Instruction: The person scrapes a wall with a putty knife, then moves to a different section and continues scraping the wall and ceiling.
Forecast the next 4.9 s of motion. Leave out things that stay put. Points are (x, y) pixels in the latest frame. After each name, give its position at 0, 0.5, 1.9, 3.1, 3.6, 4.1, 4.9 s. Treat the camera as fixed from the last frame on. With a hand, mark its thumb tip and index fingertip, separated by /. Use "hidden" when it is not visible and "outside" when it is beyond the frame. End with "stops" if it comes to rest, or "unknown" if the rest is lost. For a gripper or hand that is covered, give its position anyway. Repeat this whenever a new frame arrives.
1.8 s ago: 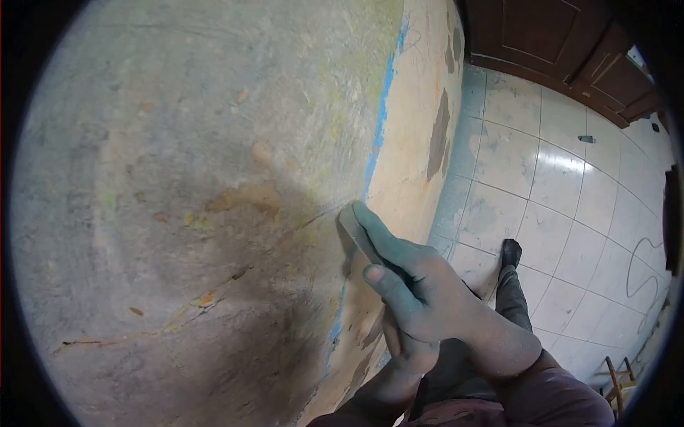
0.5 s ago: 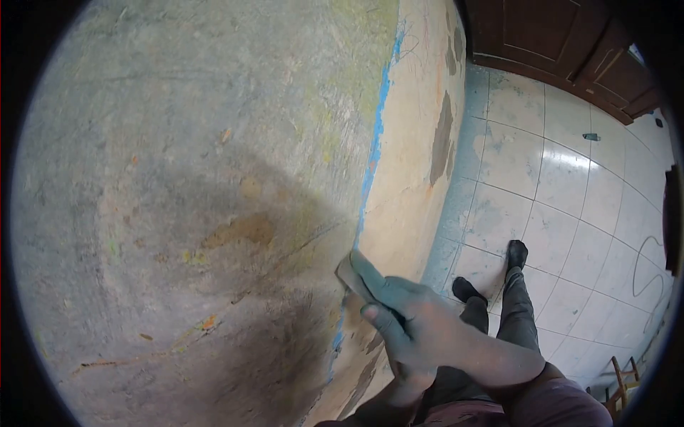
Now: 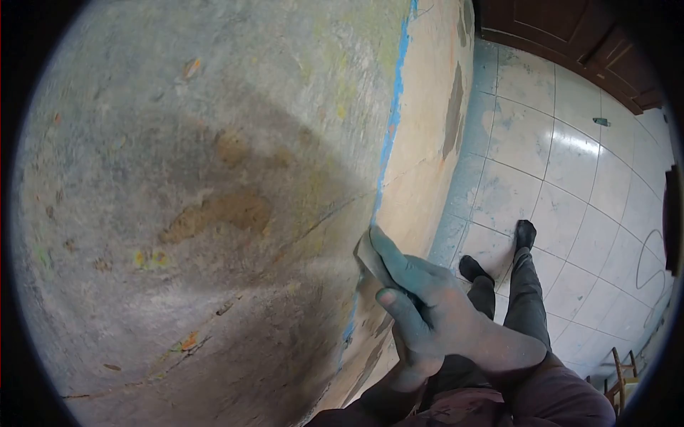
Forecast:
putty knife with green handle: (387, 288) (382, 307) (381, 309) (376, 314) (386, 290) (393, 256) (382, 296)
left hand: (433, 322)/(423, 294) (435, 327)/(427, 298) (431, 326)/(419, 306) (417, 337)/(416, 310) (442, 325)/(411, 299) (439, 302)/(426, 274) (414, 300)/(410, 281)
right hand: (383, 299)/(382, 235) (375, 324)/(373, 261) (378, 324)/(373, 264) (375, 326)/(369, 265) (388, 303)/(382, 243) (390, 268)/(385, 206) (395, 304)/(383, 271)

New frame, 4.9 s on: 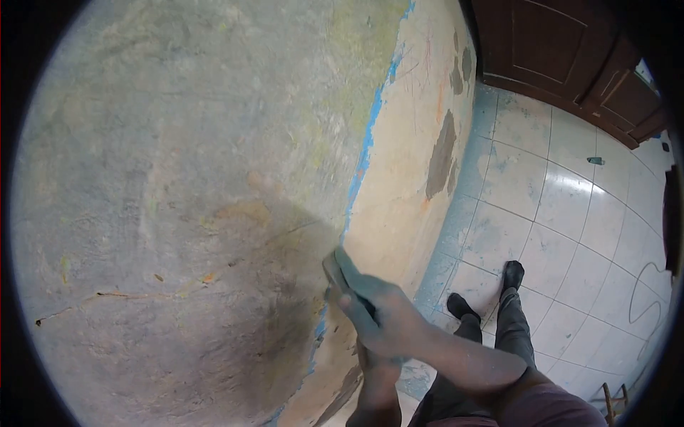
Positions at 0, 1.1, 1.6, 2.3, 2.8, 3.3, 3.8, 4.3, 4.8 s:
putty knife with green handle: (348, 301) (403, 393) (441, 392) outside outside (286, 415) stops
left hand: (379, 312)/(381, 298) (406, 414)/(406, 396) (454, 417)/(441, 388) outside outside/(319, 422) (276, 408)/(279, 405) (272, 416)/(277, 420) (277, 414)/(282, 414) (273, 418)/(279, 420)
right hand: (347, 296)/(344, 273) (419, 365)/(408, 354) (478, 356)/(457, 334) outside outside (282, 423)/(311, 424) (295, 420)/(304, 394) (309, 421)/(312, 393) (291, 425)/(310, 395)

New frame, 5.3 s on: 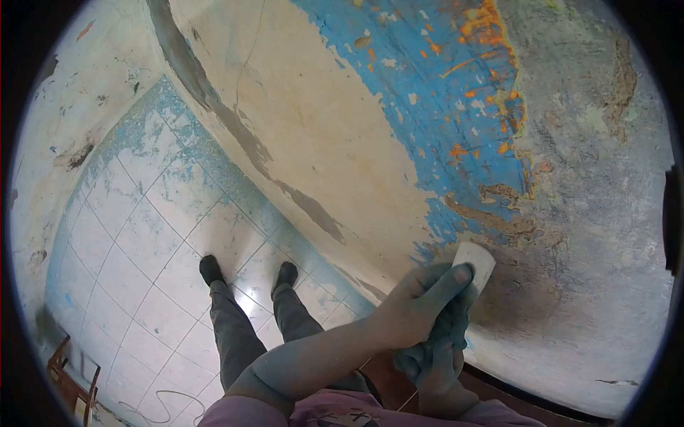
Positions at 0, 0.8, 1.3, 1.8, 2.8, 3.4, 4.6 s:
putty knife with green handle: (455, 305) (448, 279) (443, 306) (438, 302) (438, 287) (435, 297) (437, 294)
left hand: (464, 266)/(468, 298) (447, 244)/(458, 275) (449, 267)/(453, 298) (447, 264)/(449, 296) (444, 253)/(452, 278) (440, 256)/(446, 282) (442, 255)/(447, 280)
right hand: (439, 339)/(420, 303) (446, 320)/(415, 292) (414, 347)/(412, 312) (431, 333)/(406, 320) (434, 314)/(409, 312) (426, 322)/(402, 316) (428, 318)/(406, 317)

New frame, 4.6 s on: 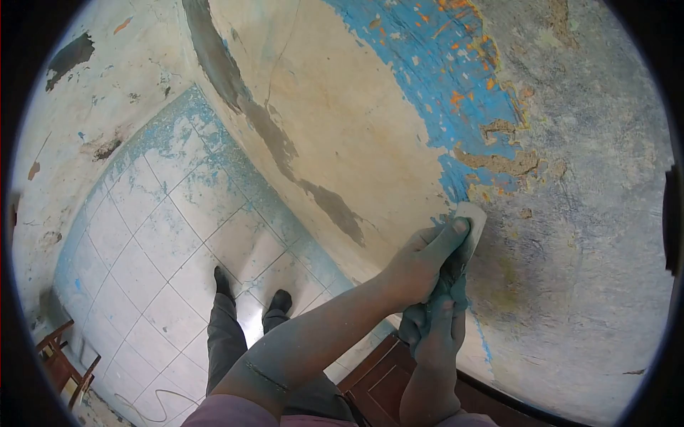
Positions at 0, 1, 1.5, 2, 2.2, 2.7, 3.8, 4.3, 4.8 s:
putty knife with green handle: (456, 267) (467, 275) (467, 273) (458, 265) (460, 265) (444, 262) (448, 291) (441, 283) (440, 288)
left hand: (459, 223)/(465, 253) (469, 212)/(482, 236) (473, 224)/(483, 256) (463, 209)/(473, 248) (463, 211)/(471, 247) (446, 214)/(454, 245) (448, 277)/(448, 306) (440, 267)/(440, 297) (440, 271)/(438, 302)
right hand: (447, 294)/(424, 296) (464, 300)/(445, 285) (473, 296)/(446, 280) (452, 292)/(426, 289) (457, 293)/(428, 292) (450, 286)/(422, 277) (451, 315)/(436, 293) (442, 311)/(431, 286) (436, 312)/(425, 288)

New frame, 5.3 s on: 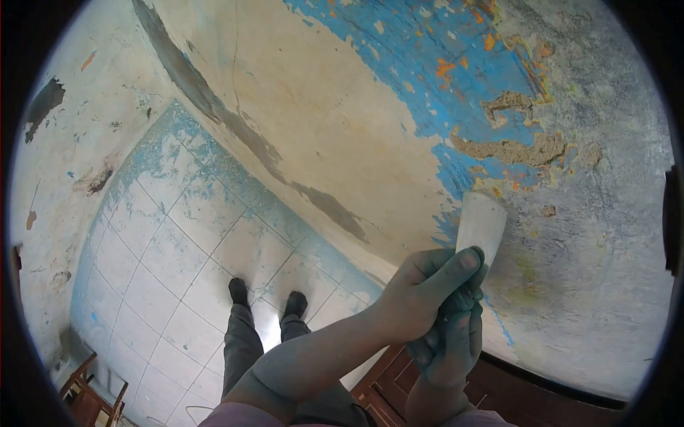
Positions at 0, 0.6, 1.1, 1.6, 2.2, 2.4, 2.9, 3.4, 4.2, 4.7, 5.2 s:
putty knife with green handle: (469, 272) (470, 261) (475, 281) (446, 285) (364, 320) (355, 325) (321, 241) (391, 235) (385, 278) (450, 315) (463, 280)
left hand: (468, 255)/(471, 292) (465, 234)/(477, 279) (480, 253)/(480, 297) (456, 266)/(449, 295) (382, 346)/(380, 331) (355, 344)/(361, 344) (288, 258)/(294, 272) (362, 259)/(356, 272) (371, 292)/(394, 288) (448, 256)/(473, 273) (456, 226)/(466, 276)
right hand: (467, 313)/(440, 287) (475, 298)/(444, 277) (477, 319)/(446, 292) (462, 320)/(416, 310) (378, 369)/(343, 344) (362, 357)/(315, 352) (348, 261)/(322, 222) (427, 232)/(379, 231) (346, 340)/(386, 313) (463, 349)/(416, 344) (460, 328)/(431, 318)

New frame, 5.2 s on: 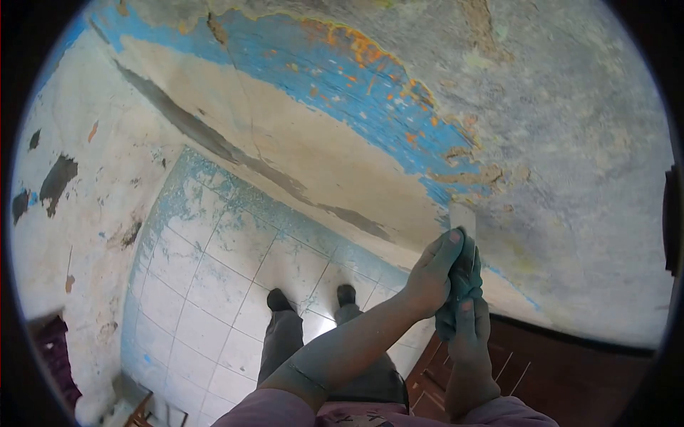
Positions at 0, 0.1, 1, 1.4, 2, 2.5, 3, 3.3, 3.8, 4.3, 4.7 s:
putty knife with green handle: (463, 265) (464, 261) (461, 250) (469, 258) (449, 246) (453, 310) (400, 269) (337, 248) (378, 247) (385, 240) (394, 234)
left hand: (449, 227)/(464, 261) (448, 222)/(467, 254) (439, 216)/(463, 232) (457, 228)/(475, 245) (434, 209)/(458, 231) (439, 325)/(434, 300) (383, 289)/(378, 284) (324, 272)/(325, 260) (369, 273)/(377, 250) (370, 265)/(380, 245) (385, 273)/(391, 249)
right hand: (468, 301)/(447, 296) (471, 300)/(451, 298) (469, 290)/(450, 296) (477, 296)/(457, 299) (465, 275)/(442, 292) (457, 331)/(449, 309) (432, 256)/(393, 261) (369, 233)/(324, 249) (412, 231)/(378, 246) (420, 225)/(390, 239) (429, 217)/(394, 234)

